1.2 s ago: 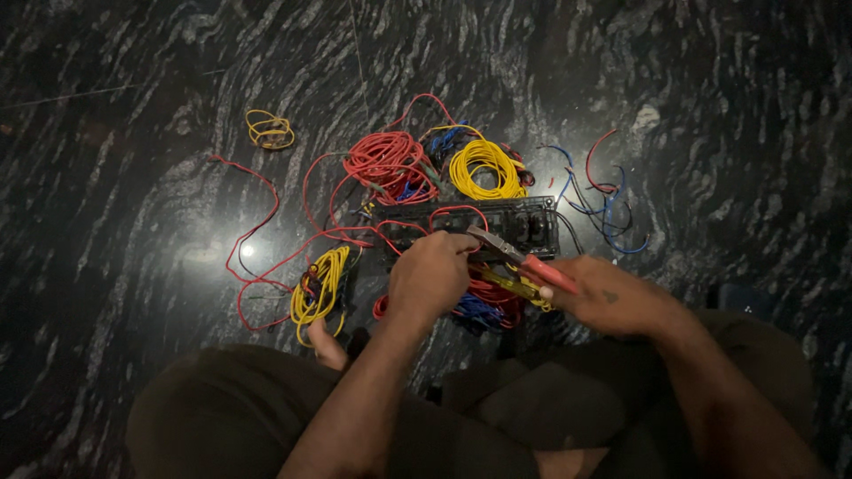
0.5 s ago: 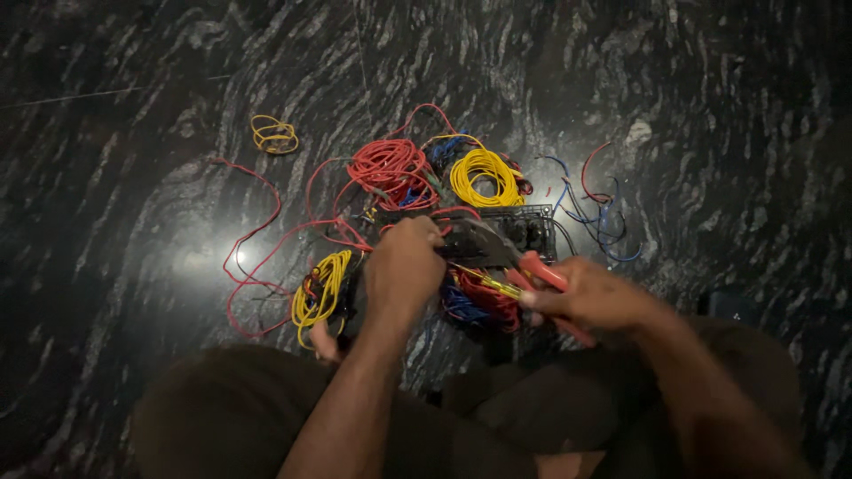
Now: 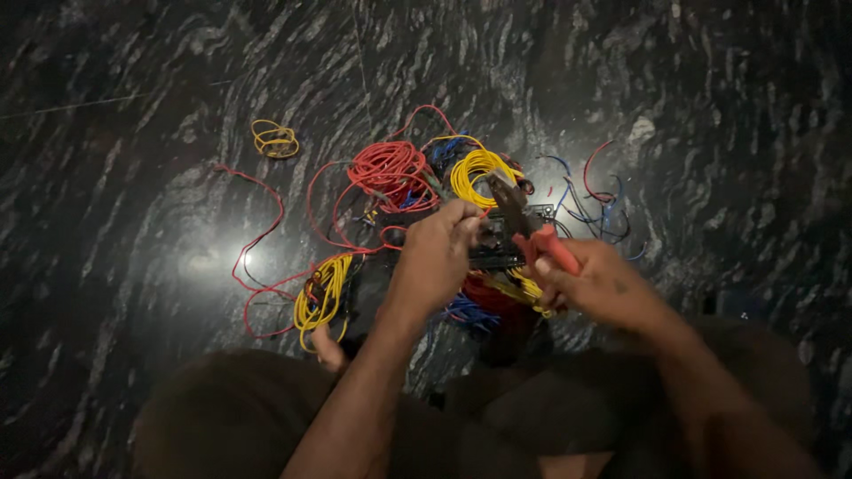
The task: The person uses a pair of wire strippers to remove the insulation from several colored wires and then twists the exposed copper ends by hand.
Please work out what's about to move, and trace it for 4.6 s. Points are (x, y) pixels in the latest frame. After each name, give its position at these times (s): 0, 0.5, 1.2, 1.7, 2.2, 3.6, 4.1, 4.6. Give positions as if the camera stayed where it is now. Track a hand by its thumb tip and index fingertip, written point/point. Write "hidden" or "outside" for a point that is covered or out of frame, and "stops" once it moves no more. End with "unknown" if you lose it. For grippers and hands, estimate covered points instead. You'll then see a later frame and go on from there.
red-handled pliers: (530, 236) (520, 241) (522, 241) (521, 254) (570, 219) (524, 244) (520, 248) (526, 243)
left hand: (476, 218)/(478, 219) (476, 216)/(474, 217) (499, 234)/(482, 232) (504, 241)/(463, 253) (479, 234)/(469, 215) (480, 220)/(478, 221) (473, 221)/(471, 224) (481, 219)/(477, 225)
right hand: (541, 265)/(539, 278) (528, 270)/(521, 255) (531, 265)/(543, 265) (528, 287)/(539, 300) (560, 244)/(550, 253) (533, 270)/(528, 248) (525, 273)/(515, 260) (536, 269)/(537, 264)

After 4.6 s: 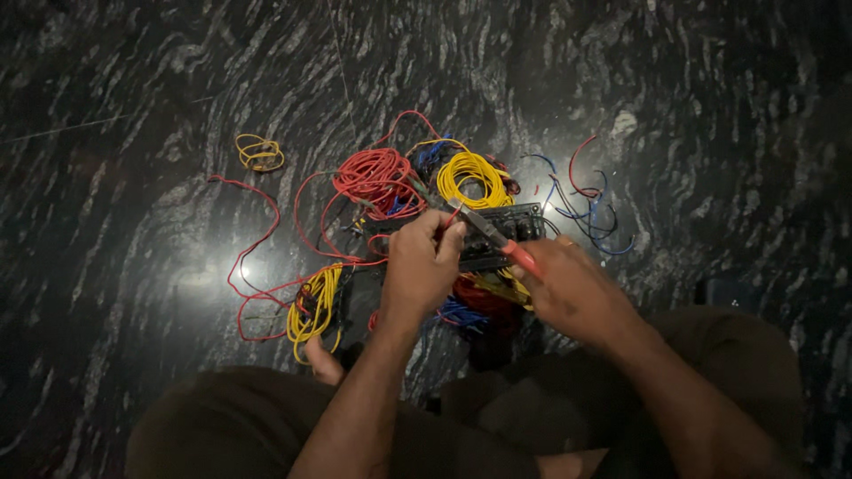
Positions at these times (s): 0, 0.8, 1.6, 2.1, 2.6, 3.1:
red-handled pliers: (506, 246) (502, 249) (577, 228) (562, 240) (570, 232) (570, 232)
short red wire: (451, 218) (454, 219) (439, 206) (449, 231) (465, 246) (467, 253)
left hand: (460, 224)/(457, 231) (493, 243)/(450, 242) (459, 216)/(447, 206) (445, 237)/(453, 246) (462, 255)/(464, 253) (460, 250)/(469, 250)
right hand: (518, 271)/(519, 265) (515, 273)/(515, 264) (563, 251)/(588, 253) (534, 262)/(554, 235) (480, 253)/(480, 236) (492, 249)/(480, 247)

